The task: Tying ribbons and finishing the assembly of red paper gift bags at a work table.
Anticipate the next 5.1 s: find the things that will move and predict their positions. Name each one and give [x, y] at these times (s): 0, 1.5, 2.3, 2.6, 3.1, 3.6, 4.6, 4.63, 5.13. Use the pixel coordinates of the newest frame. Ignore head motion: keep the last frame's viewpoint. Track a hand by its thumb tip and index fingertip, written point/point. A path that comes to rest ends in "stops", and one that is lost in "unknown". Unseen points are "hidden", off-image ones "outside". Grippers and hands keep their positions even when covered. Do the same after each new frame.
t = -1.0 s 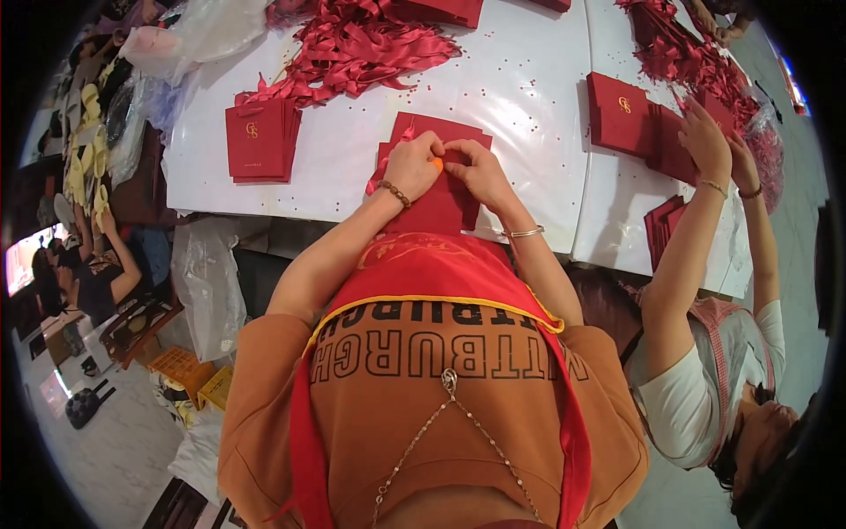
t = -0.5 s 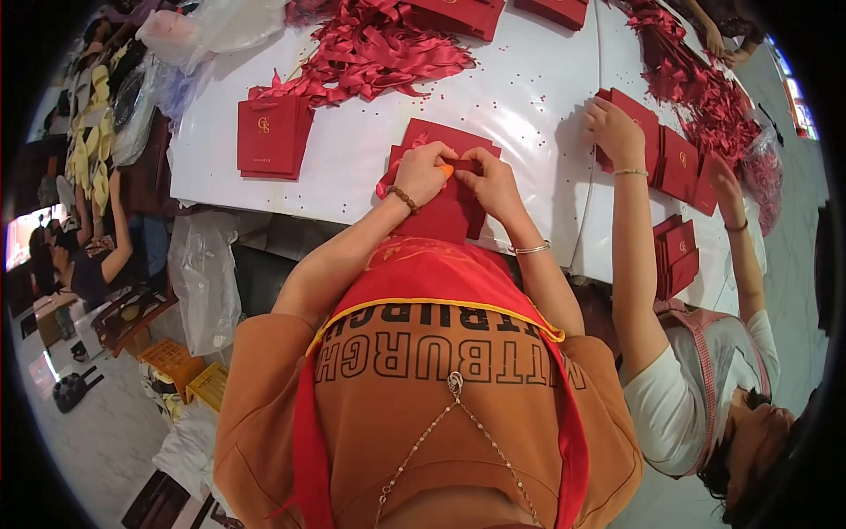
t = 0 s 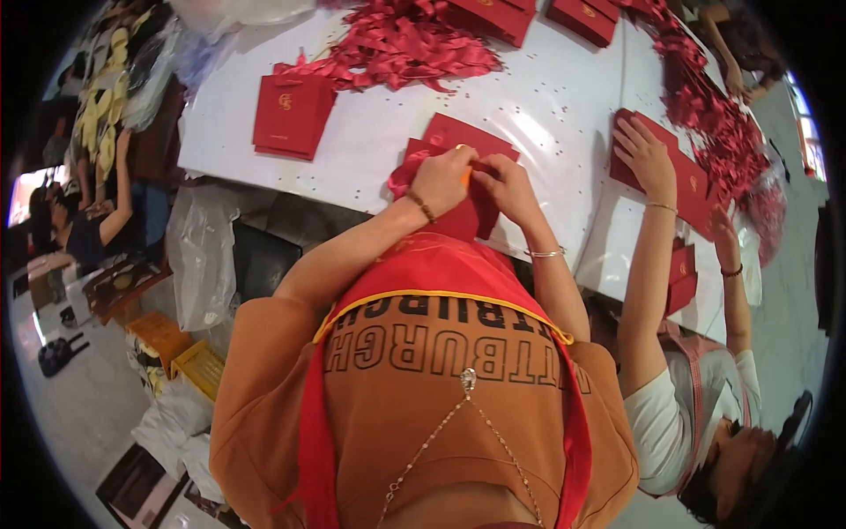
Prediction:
red paper gift bag: [440, 193] [442, 192] [429, 193] [418, 169] [464, 189] [462, 181] [430, 201] [434, 204] [454, 207]
small orange hand tool: [465, 176] [448, 132] [438, 60] [448, 65] [463, 73] [476, 72] [413, 160] [412, 160] [432, 173]
red satin ribbon: [403, 175] [425, 172] [440, 125] [419, 100] [472, 120] [478, 122] [466, 121] [467, 122] [481, 131]
left hand: [467, 167]/[473, 153] [459, 125]/[453, 132] [447, 58]/[459, 86] [429, 130]/[458, 138] [466, 71]/[466, 62] [483, 68]/[482, 63] [421, 159]/[429, 157] [422, 160]/[428, 158] [439, 167]/[441, 164]
right hand: [477, 175]/[478, 163] [476, 176]/[477, 169] [461, 174]/[470, 156] [460, 150]/[472, 126] [485, 163]/[495, 151] [481, 171]/[485, 157] [437, 154]/[444, 148] [438, 153]/[444, 143] [453, 174]/[453, 154]

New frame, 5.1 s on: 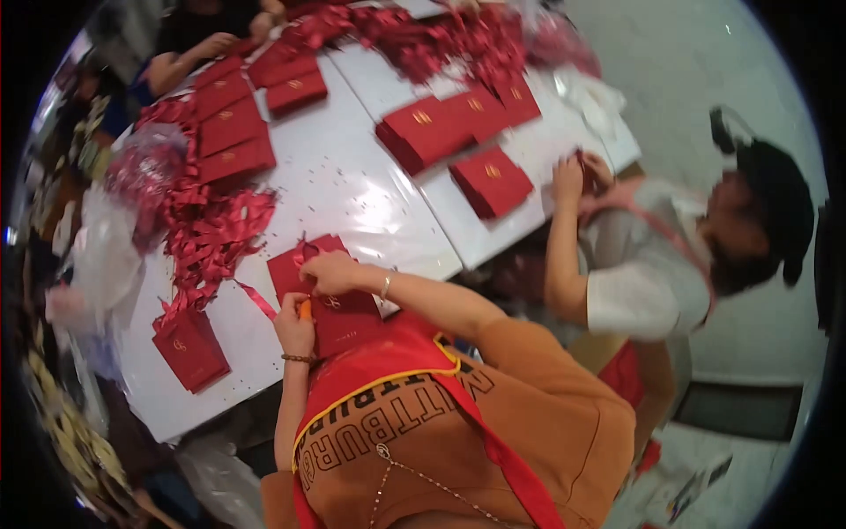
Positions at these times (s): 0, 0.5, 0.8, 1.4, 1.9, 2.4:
small orange hand tool: [305, 309] [308, 300] [311, 304] [309, 300] [307, 296] [291, 293]
red satin ribbon: [305, 250] [299, 247] [300, 253] [298, 252] [295, 257] [289, 274]
red satin ribbon: [259, 302] [264, 306] [266, 312] [264, 310] [260, 306] [289, 330]
left hand: [305, 301]/[305, 298] [307, 297]/[306, 292] [309, 299]/[308, 296] [307, 295]/[306, 292] [302, 292]/[291, 281] [294, 295]/[290, 298]

